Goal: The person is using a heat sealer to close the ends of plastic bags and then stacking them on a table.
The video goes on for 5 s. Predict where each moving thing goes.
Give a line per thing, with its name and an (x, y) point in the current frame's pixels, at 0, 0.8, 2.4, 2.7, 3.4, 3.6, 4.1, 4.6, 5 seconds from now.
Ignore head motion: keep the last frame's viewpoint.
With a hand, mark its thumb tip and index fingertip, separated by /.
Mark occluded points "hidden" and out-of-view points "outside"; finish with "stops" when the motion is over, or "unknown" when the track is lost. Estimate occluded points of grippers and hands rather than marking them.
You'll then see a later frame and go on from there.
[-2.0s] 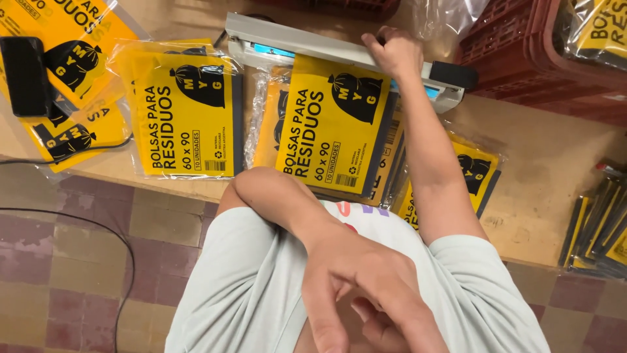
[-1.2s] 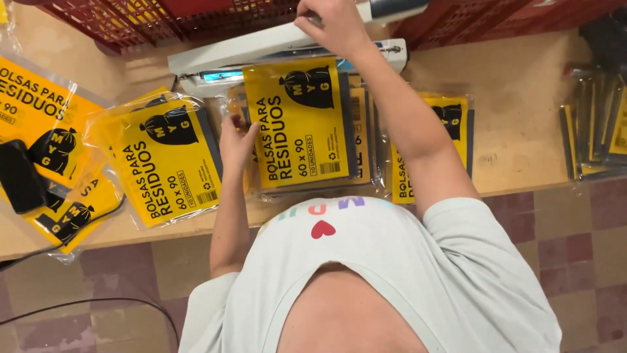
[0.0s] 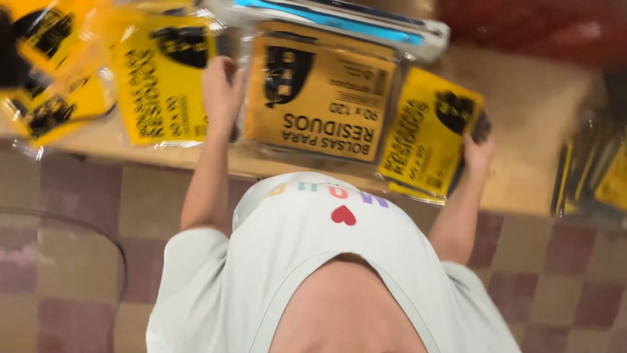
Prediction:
yellow 60x90 trash bag pack: (171, 80) (173, 74) (331, 75) (329, 75) (329, 80) (330, 79) (331, 82) (333, 79) (326, 89)
left hand: (240, 71)/(233, 68) (140, 42)/(142, 42) (277, 40)/(281, 41) (276, 37)/(277, 45) (297, 54)/(288, 66) (306, 60)/(294, 68) (306, 62)/(293, 72) (295, 59)/(290, 73) (303, 72)/(310, 65)
right hand: (463, 129)/(474, 122) (357, 91)/(354, 82) unknown

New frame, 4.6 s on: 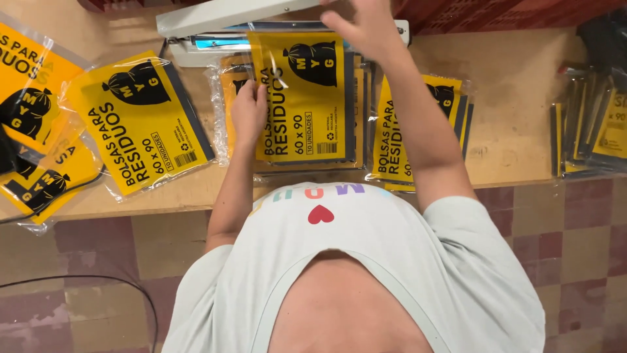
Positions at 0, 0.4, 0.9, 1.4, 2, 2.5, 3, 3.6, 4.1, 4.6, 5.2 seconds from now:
yellow 60x90 trash bag pack: (304, 96) (299, 106) (401, 110) (425, 133) stops
yellow 60x90 trash bag pack: (139, 123) (139, 123) (139, 123) (149, 115) (150, 117) (147, 90) (306, 113) (300, 106) (300, 96) (299, 97) (297, 105)
left hand: (262, 85)/(261, 99) (271, 98)/(277, 89) (146, 118)/(138, 121) (87, 117)/(87, 131) (102, 116)/(91, 123) (141, 108)/(136, 115) (250, 103)/(240, 104) (239, 68)/(241, 65) (232, 48)/(239, 53) (232, 48)/(239, 48) (258, 66)/(251, 72)

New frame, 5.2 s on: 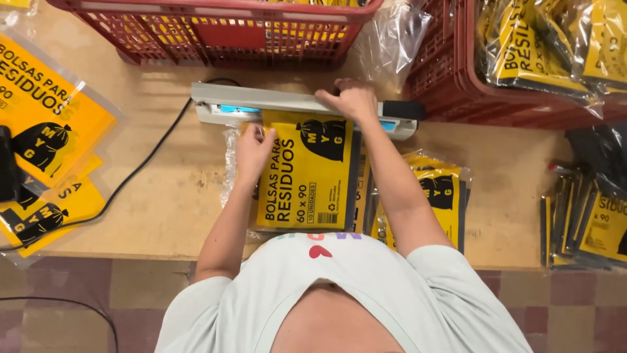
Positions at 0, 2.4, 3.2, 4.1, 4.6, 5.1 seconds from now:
yellow 60x90 trash bag pack: (308, 172) (408, 199) (411, 201) (512, 178) stops
stack of yellow trash bag packs: (424, 206) (424, 206) (420, 217) (499, 194) stops
red plastic basket: (225, 27) (225, 27) (225, 27) (225, 27) (225, 27) outside
left hand: (277, 134)/(268, 136) (398, 197)/(379, 181) (408, 223)/(398, 193) unknown
right hand: (316, 97)/(338, 101) (466, 194)/(490, 196) (435, 222)/(442, 217) unknown

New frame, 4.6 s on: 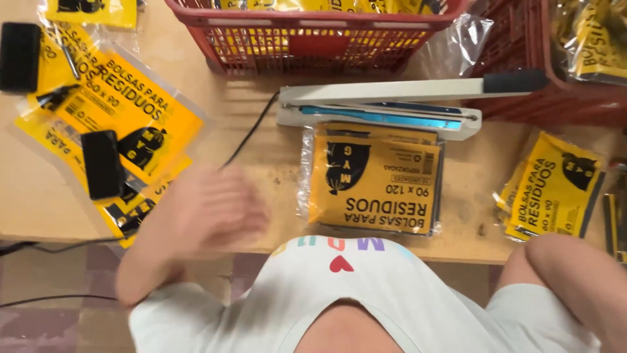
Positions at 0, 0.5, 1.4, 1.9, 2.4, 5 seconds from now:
red plastic basket: (318, 31) (306, 12) outside outside outside hidden
bundle of yellow trash bag packs: hidden outside (264, 24) hidden hidden (219, 155)
yellow 60x90 trash bag pack: hidden hidden (270, 21) hidden hidden (223, 149)
left hand: (256, 233)/(269, 226) (317, 43)/(298, 21) (305, 33)/(297, 14) (301, 24)/(294, 8) (306, 20)/(290, 4) (196, 201)/(170, 197)

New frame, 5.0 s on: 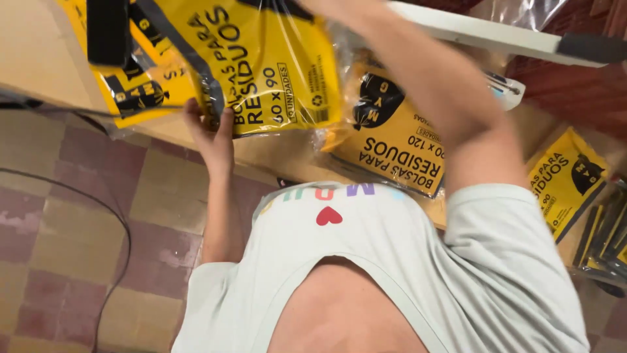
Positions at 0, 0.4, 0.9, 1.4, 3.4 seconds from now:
white heat sealer with lever: (456, 49) (456, 49) (456, 49) (456, 49) (429, 62)
bundle of yellow trash bag packs: (265, 64) (252, 84) (279, 90) stops
yellow 60x90 trash bag pack: (266, 61) (249, 80) (249, 83) (290, 79) (400, 125)
left hand: (226, 110)/(198, 98) (221, 111)/(201, 109) (195, 74)/(195, 84) (263, 72)/(259, 72) (372, 62)/(375, 74)
right hand: (262, 17)/(263, 5) (294, 65)/(302, 23) (327, 124)/(328, 102) outside (457, 46)/(467, 71)

